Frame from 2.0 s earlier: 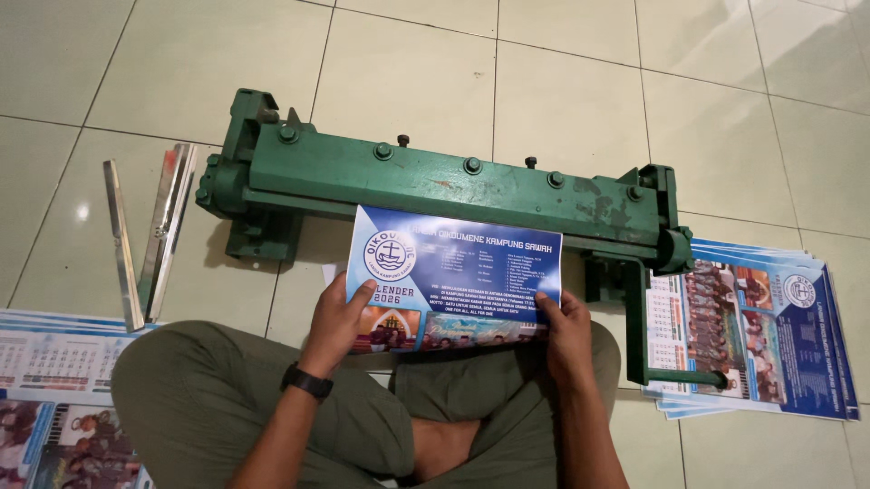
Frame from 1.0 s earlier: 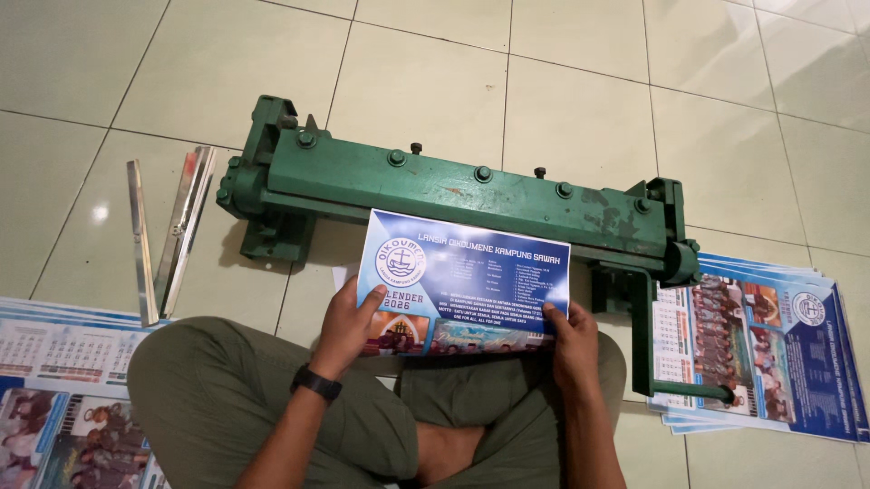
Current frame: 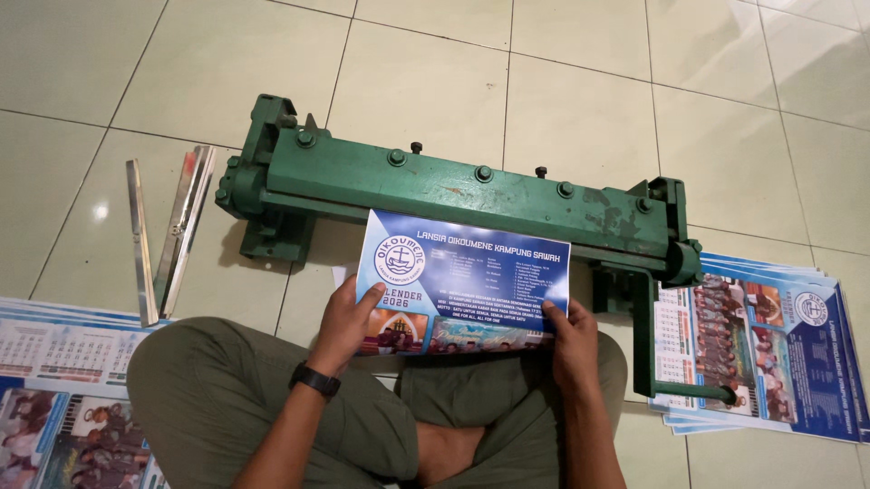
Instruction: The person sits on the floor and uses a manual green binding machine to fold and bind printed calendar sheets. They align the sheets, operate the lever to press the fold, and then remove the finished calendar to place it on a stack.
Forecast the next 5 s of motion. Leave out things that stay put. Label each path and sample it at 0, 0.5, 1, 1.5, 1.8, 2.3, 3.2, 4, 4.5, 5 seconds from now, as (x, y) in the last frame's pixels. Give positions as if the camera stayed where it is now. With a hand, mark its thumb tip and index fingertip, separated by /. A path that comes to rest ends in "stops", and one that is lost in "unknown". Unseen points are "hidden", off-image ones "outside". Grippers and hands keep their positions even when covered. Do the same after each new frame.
left hand: (387, 281)/(385, 291) (387, 281)/(386, 289) (389, 281)/(388, 284) (387, 282)/(385, 282) (389, 282)/(387, 284) (382, 264)/(355, 255) (499, 287)/(489, 244) (507, 294)/(489, 244) (502, 289)/(489, 243) (508, 290)/(498, 243)
right hand: (542, 300)/(542, 299) (540, 295)/(541, 295) (538, 295)/(537, 298) (532, 286)/(531, 284) (525, 281)/(531, 283) (526, 278)/(532, 281) (524, 276)/(530, 280) (524, 273)/(528, 277) (549, 275)/(557, 275) (714, 409)/(699, 411)

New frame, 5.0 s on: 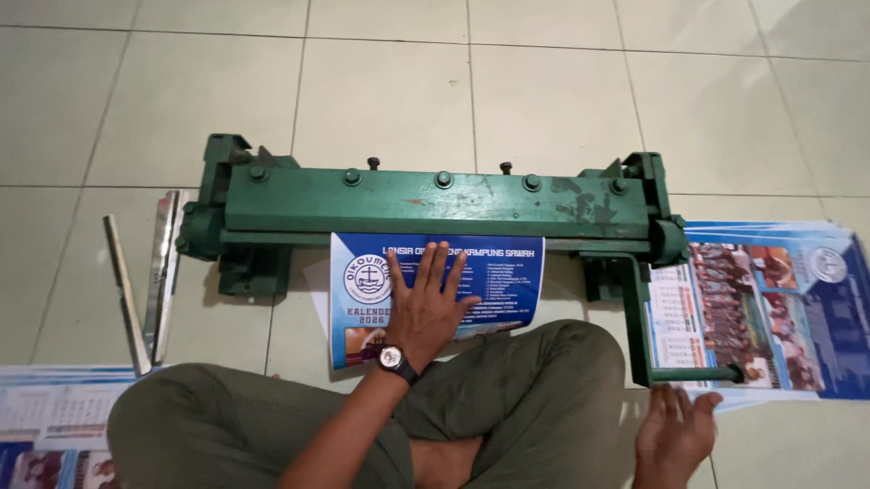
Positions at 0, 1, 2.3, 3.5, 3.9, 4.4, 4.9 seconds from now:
blue printed 2026 calendar: (435, 292) (432, 296) (434, 292) (433, 284) (432, 276) (433, 257) (433, 257)
green binding machine lever: (639, 344) (639, 344) (639, 344) (651, 345) (674, 340) (744, 281) (725, 170)
left hand: (480, 299)/(463, 252) (489, 292)/(463, 249) (498, 289)/(473, 249) (498, 285)/(470, 242) (500, 280)/(471, 241) (307, 200)/(295, 171) (316, 193)/(306, 166)
right hand: (718, 394)/(705, 396) (516, 270)/(520, 269) (533, 264)/(533, 264) (754, 358)/(722, 386) (793, 346)/(761, 385) (854, 262)/(850, 283) (796, 122)/(784, 133)

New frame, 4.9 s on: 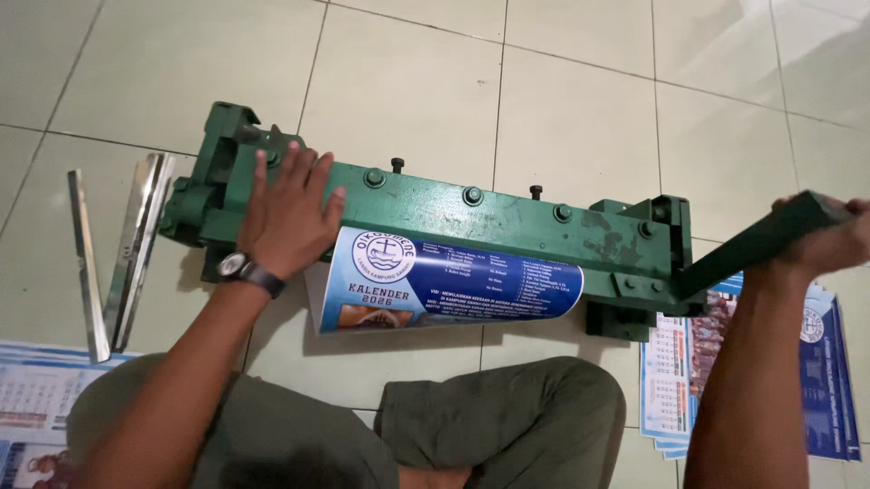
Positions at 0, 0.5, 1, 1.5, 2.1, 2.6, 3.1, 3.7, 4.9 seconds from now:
blue printed 2026 calendar: (449, 283) (449, 283) (449, 283) (449, 283) (449, 283) (451, 313) (460, 326) (501, 375) (491, 437)
green binding machine lever: (772, 236) (712, 203) (729, 208) (713, 191) (798, 257) (654, 409) (679, 453) stops
left hand: (341, 193)/(330, 157) (341, 173)/(331, 169) (340, 176)/(342, 161) (357, 171)/(349, 166) (344, 277)/(315, 254) (365, 313)/(358, 292) (377, 377)/(377, 347) (407, 458)/(434, 430) outside
right hand: (855, 202)/(838, 209) (778, 155)/(770, 169) (757, 170)/(726, 176) (790, 154)/(774, 160) outside (684, 405)/(690, 403) (587, 335)/(593, 317) (609, 352)/(591, 330) (700, 482)/(672, 476)

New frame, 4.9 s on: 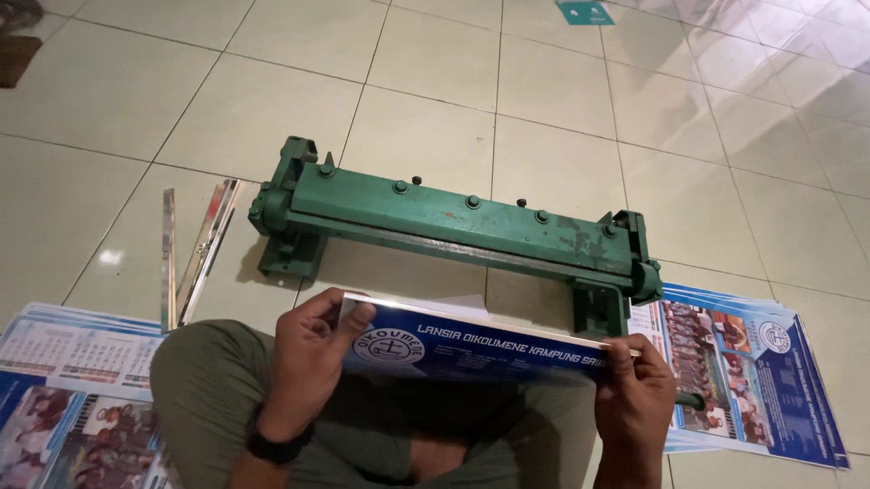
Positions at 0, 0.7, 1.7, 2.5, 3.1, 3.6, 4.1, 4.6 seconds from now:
blue printed 2026 calendar: (478, 353) (441, 285) stops
left hand: (371, 309)/(366, 326) (377, 267)/(370, 260) (377, 257)/(374, 259) (381, 259)/(357, 247) (466, 286)/(450, 251) (464, 282)/(450, 249) stops
right hand: (617, 343)/(604, 352) (517, 278)/(514, 278) (519, 268)/(517, 274) (514, 272)/(514, 279) (523, 273)/(518, 282) (528, 271)/(520, 284) (532, 267)/(524, 282) (522, 251)/(524, 247)

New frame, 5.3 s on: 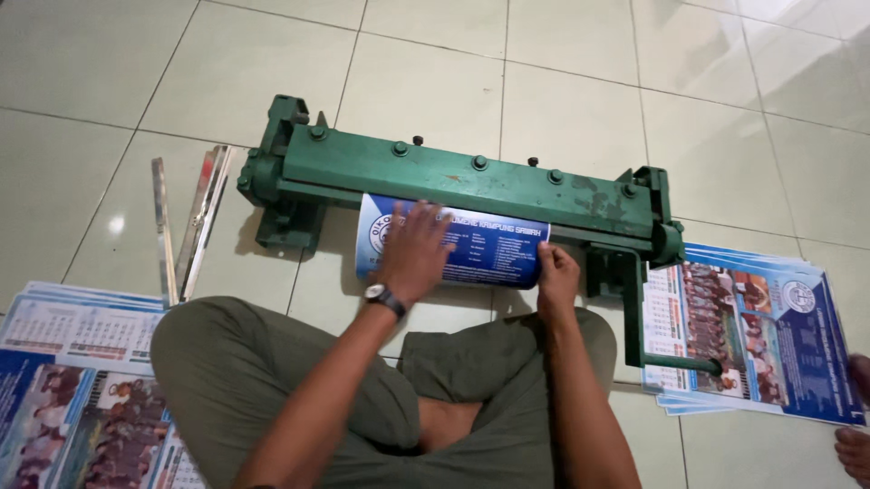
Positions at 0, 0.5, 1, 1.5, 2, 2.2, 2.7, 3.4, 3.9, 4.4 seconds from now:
left hand: (448, 241)/(442, 214) (392, 232)/(383, 228) (392, 222)/(384, 221) stops

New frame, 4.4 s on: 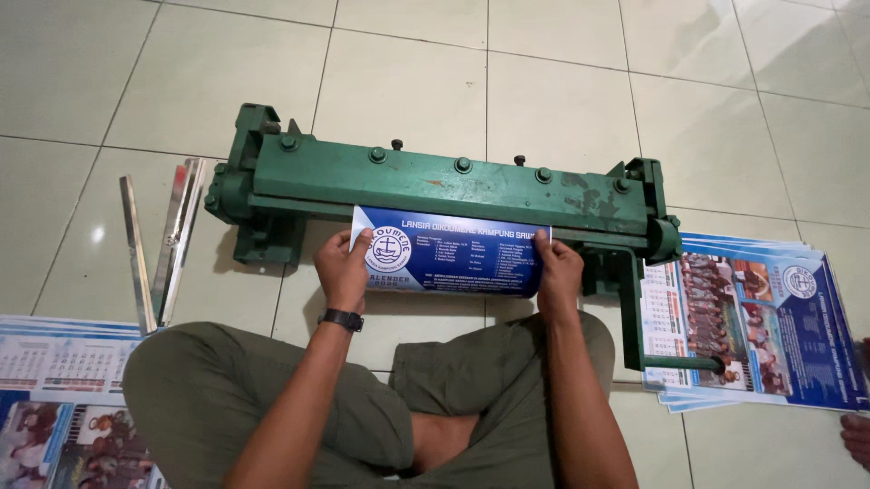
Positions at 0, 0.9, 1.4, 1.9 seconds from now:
left hand: (371, 232)/(364, 231) (378, 235)/(342, 220) (483, 272)/(462, 234) (487, 264)/(463, 226)

